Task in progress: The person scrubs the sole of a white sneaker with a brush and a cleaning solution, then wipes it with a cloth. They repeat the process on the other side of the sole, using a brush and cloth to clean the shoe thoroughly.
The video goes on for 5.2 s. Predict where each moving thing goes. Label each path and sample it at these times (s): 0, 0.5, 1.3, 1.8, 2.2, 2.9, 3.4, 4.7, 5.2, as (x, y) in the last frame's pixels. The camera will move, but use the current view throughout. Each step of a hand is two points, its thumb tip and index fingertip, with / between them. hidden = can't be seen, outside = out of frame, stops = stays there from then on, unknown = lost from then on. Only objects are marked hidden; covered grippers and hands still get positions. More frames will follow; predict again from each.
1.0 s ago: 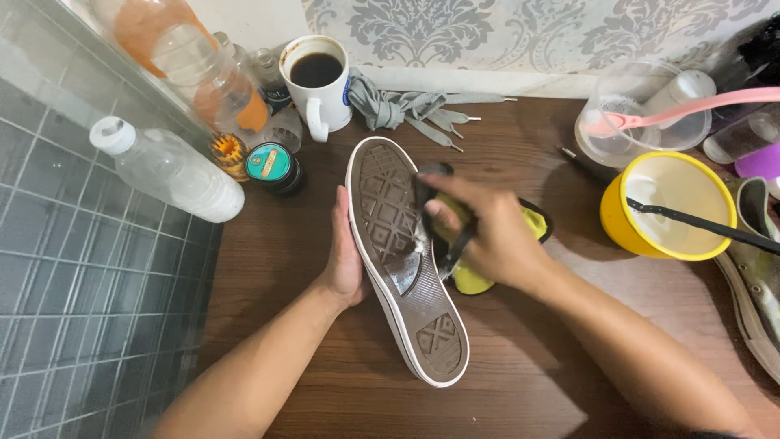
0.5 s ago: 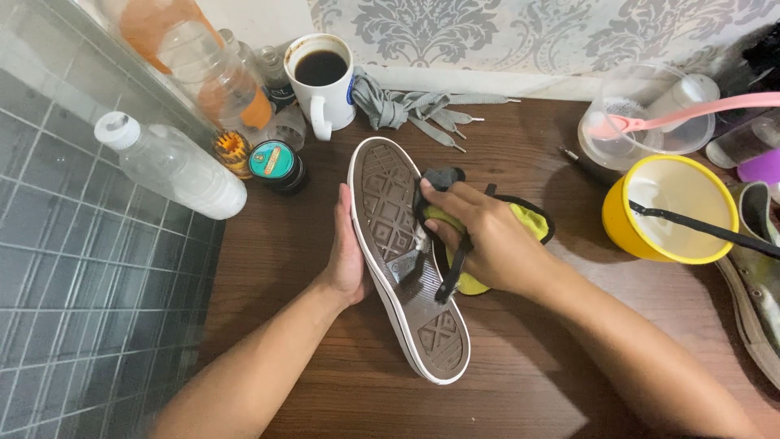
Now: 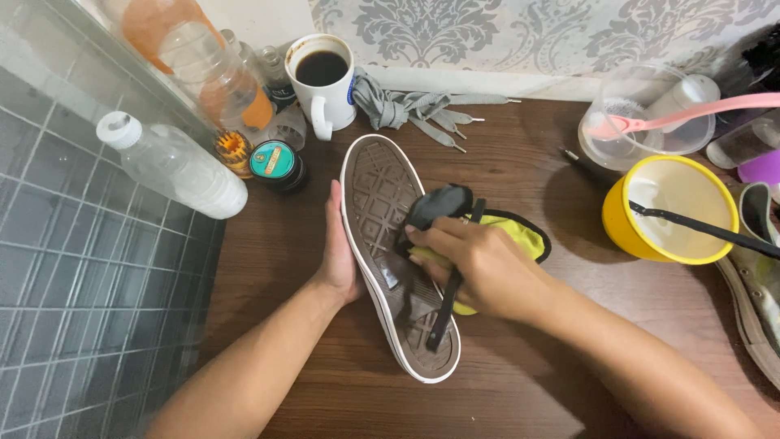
gray and white sneaker with brown sole: (397, 257) (401, 257) (401, 260) (401, 256) (399, 261) (398, 268) (404, 278) (397, 290) (393, 268)
yellow-green cloth with dark edging: (497, 240) (468, 253) (466, 252) (467, 263) (461, 270) (465, 269) (487, 225) (456, 238) (544, 207)
black cleaning brush: (456, 278) (469, 235) (472, 239) (467, 243) (460, 253) (437, 258) (494, 197) (464, 259) (559, 192)
left hand: (334, 183)/(408, 182) (336, 177)/(408, 178) (340, 180)/(409, 182) (337, 184)/(406, 184) (346, 184)/(412, 184) (362, 190)/(423, 187) (368, 191)/(429, 181) (375, 197)/(433, 192) (339, 179)/(417, 190)
right hand: (415, 256)/(423, 256) (434, 228)/(421, 201) (431, 223)/(423, 212) (427, 236)/(432, 229) (424, 252)/(429, 245) (404, 247)/(399, 241) (460, 158)/(456, 141) (432, 242)/(440, 240) (539, 160)/(546, 114)

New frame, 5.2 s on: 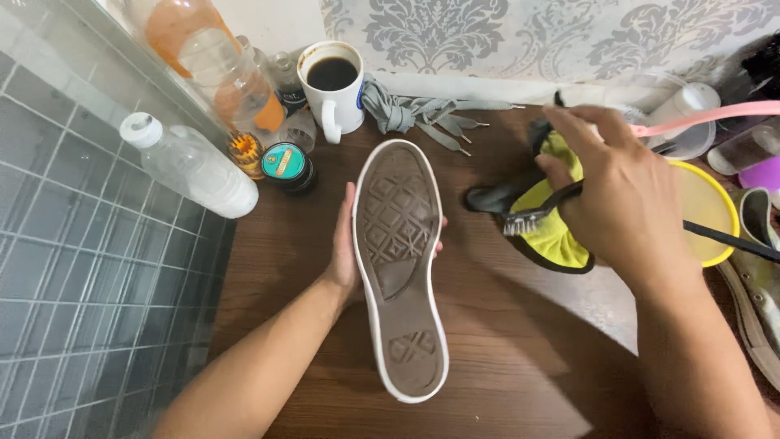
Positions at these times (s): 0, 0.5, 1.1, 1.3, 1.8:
gray and white sneaker with brown sole: (400, 268) (391, 238) (429, 209) (425, 207) (426, 195)
yellow-green cloth with dark edging: (548, 210) (550, 151) stops
black cleaning brush: (563, 195) (481, 310) (537, 235) (526, 217) (531, 213)
left hand: (349, 182)/(424, 193) (299, 202)/(375, 169) (385, 272)/(375, 219) (422, 262)/(389, 195) (430, 249)/(407, 211)
right hand: (543, 165)/(550, 120) (451, 340)/(449, 247) (532, 230)/(510, 155) (547, 203)/(510, 138) (487, 205)/(475, 176)

